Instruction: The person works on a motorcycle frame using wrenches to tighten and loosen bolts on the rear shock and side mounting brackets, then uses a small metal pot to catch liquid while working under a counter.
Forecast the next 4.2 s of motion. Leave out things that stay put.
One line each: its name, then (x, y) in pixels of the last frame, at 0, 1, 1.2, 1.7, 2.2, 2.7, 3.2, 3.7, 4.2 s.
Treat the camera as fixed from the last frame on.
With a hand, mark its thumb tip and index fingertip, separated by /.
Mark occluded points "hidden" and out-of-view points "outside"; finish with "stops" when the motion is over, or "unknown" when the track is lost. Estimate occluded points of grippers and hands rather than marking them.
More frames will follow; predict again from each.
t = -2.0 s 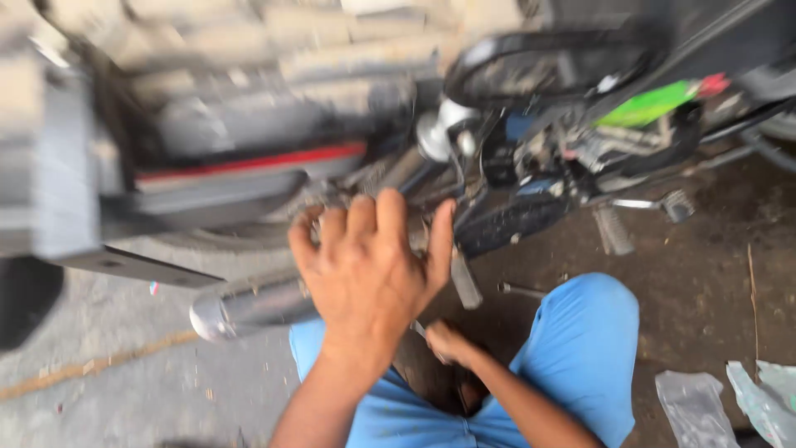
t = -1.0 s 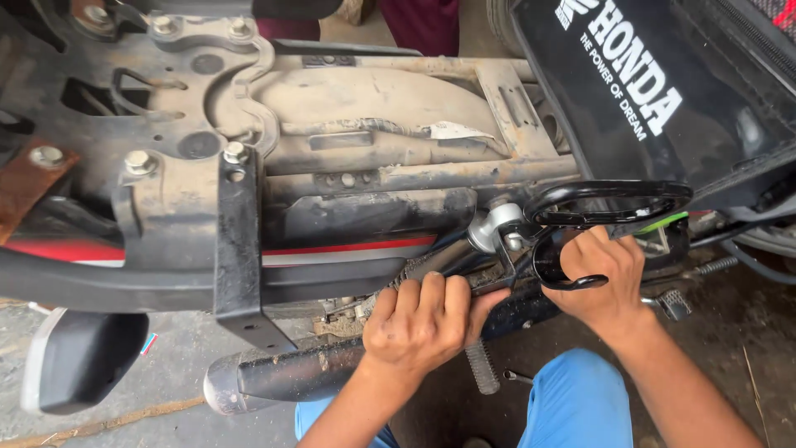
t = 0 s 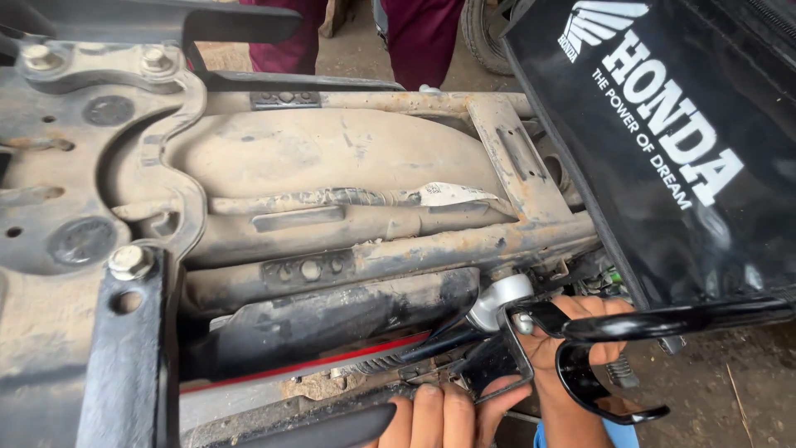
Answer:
open-end steel wrench: hidden hidden hidden outside (614, 321) (606, 323) (677, 393) hidden hidden
left hand: (521, 384)/(453, 402) (520, 376)/(443, 432) (524, 376)/(443, 431) (497, 406)/(432, 417) (485, 382)/(428, 418) (407, 404)/(396, 397) outside/(367, 433) unknown
right hand: (545, 305)/(550, 307) (552, 302)/(583, 315) (572, 306)/(588, 308) outside (649, 266)/(678, 317) (648, 266)/(687, 323) (682, 305)/(694, 329) outside (493, 412)/(427, 394)

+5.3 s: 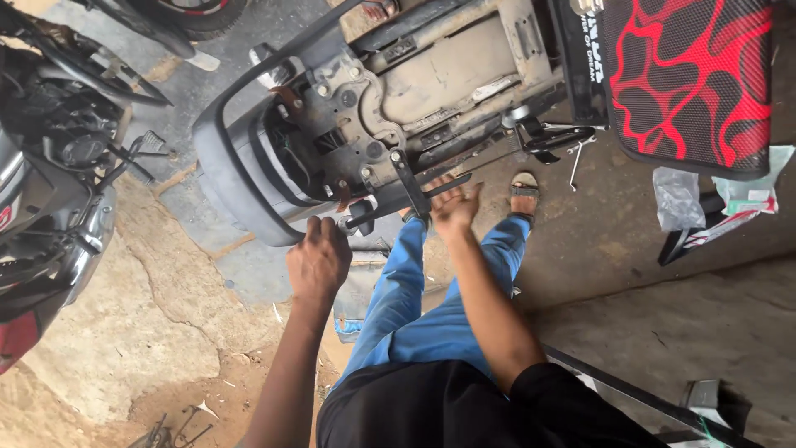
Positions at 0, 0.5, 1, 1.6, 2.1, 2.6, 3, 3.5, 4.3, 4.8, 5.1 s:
left hand: (339, 228)/(333, 235) (336, 231)/(334, 240) (337, 229)/(330, 235) (338, 230)/(331, 232) (384, 245)/(383, 230) (520, 269)/(503, 253) (588, 243)/(573, 239) (570, 295)/(563, 252) outside unknown
right hand: (484, 183)/(449, 175) (434, 163)/(426, 169) (472, 168)/(451, 167) (521, 159)/(487, 175) (505, 201)/(476, 198) (582, 266)/(590, 261) (656, 289)/(654, 252) outside outside outside outside

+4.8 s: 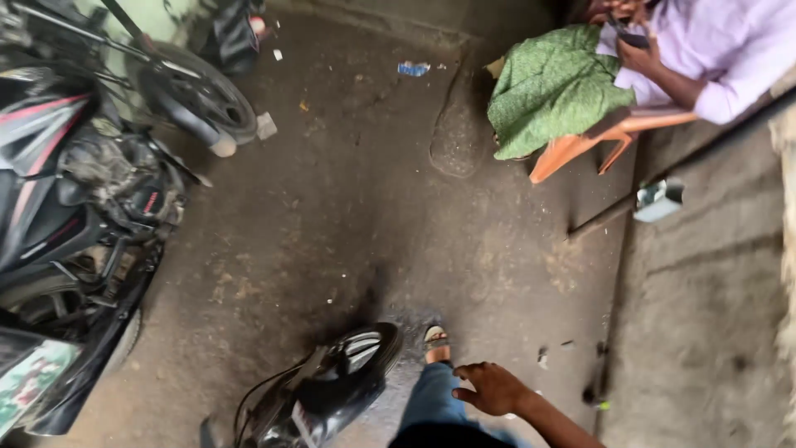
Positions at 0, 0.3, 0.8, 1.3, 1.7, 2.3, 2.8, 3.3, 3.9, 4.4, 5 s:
right hand: (457, 387)/(457, 368) (501, 223)/(500, 222) (453, 0)/(451, 5) outside outside outside outside outside outside outside outside

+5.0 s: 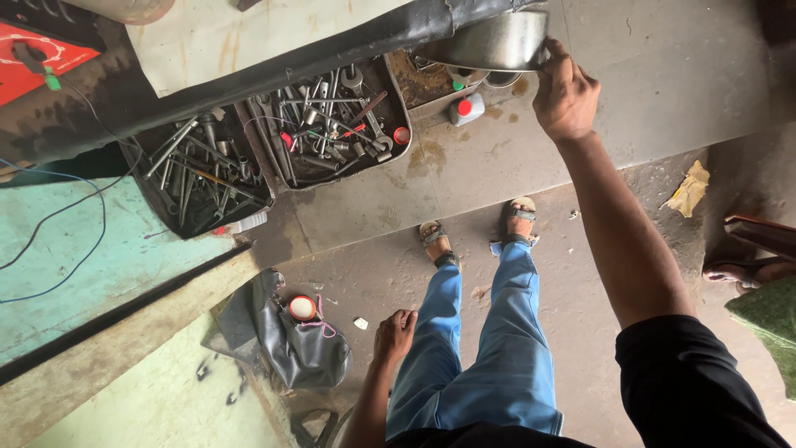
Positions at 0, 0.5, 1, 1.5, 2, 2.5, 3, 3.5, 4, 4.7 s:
small round steel pot: (490, 42) (490, 40) (483, 46) (454, 73) (435, 87) (436, 84) (439, 75) (434, 92) stops
left hand: (415, 311)/(410, 316) (420, 291)/(415, 294) (442, 138)/(423, 122) (434, 102)/(427, 90) (424, 95)/(414, 83) (423, 85)/(416, 84) (430, 74)/(423, 60) (432, 77)/(430, 64) (433, 77)/(430, 66) (435, 75)/(429, 59)
right hand: (546, 66)/(551, 59) (552, 56)/(553, 44) (545, 54)/(537, 42) (542, 23)/(539, 9) outside (520, 26)/(513, 32) (478, 29)/(461, 32) (438, 74)/(433, 57) (449, 85)/(441, 66) (461, 56)/(458, 40)

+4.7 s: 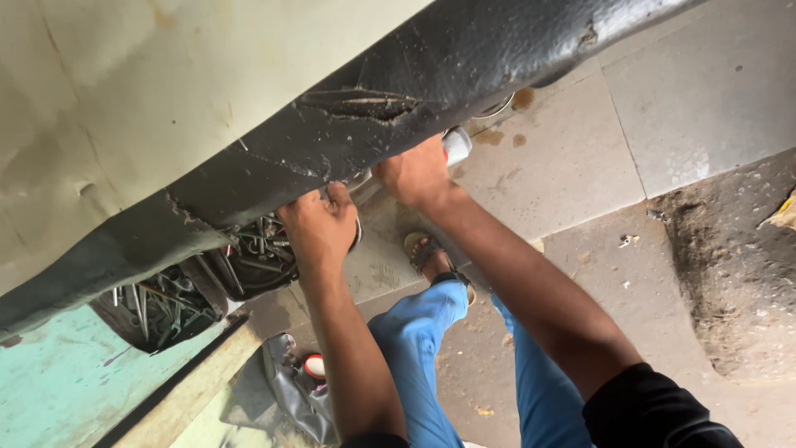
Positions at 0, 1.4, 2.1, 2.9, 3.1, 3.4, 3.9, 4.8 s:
small round steel pot: (354, 193) (362, 179) (357, 179) (366, 172) (363, 174) (354, 177) hidden hidden
left hand: (337, 184)/(323, 163) (348, 181)/(350, 179) (345, 183)/(347, 184) (344, 188)/(335, 166) (352, 184)/(342, 167) (346, 184)/(344, 183) (363, 182)/(363, 189) (371, 182)/(370, 190)
right hand: (372, 146)/(362, 125) (398, 114)/(399, 110) (392, 124)/(387, 111) (399, 119)/(397, 104) (377, 128)/(369, 101) (373, 166)/(361, 149) (415, 119)/(409, 104) (420, 111)/(411, 99)

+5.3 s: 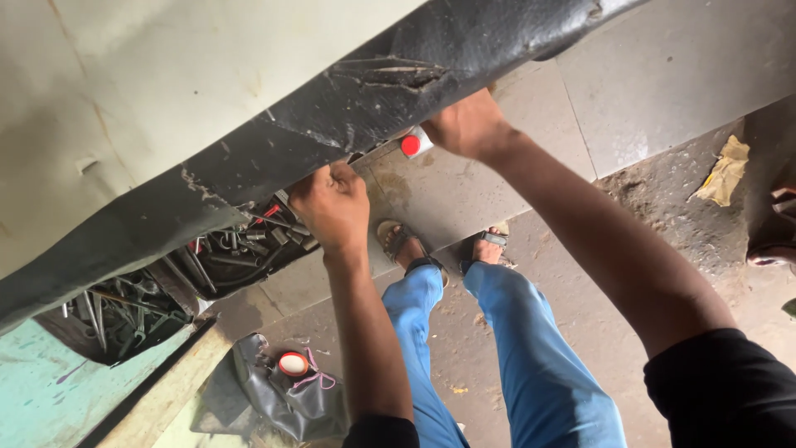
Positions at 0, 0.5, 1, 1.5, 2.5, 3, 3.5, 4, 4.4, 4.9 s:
small round steel pot: hidden hidden hidden hidden (332, 232) (314, 334) (332, 364) (282, 404) (290, 387) (299, 377)
left hand: (333, 164)/(336, 163) (332, 173)/(331, 166) (333, 161)/(309, 159) (331, 165)/(306, 156) (328, 287)/(328, 279) (318, 385)/(324, 374) (325, 407)/(335, 409) (273, 447)/(284, 441) (278, 433)/(290, 428) (283, 420)/(294, 424)
right hand: (418, 106)/(402, 97) (434, 142)/(416, 127) (463, 156)/(433, 138) (481, 154)/(443, 128) unknown

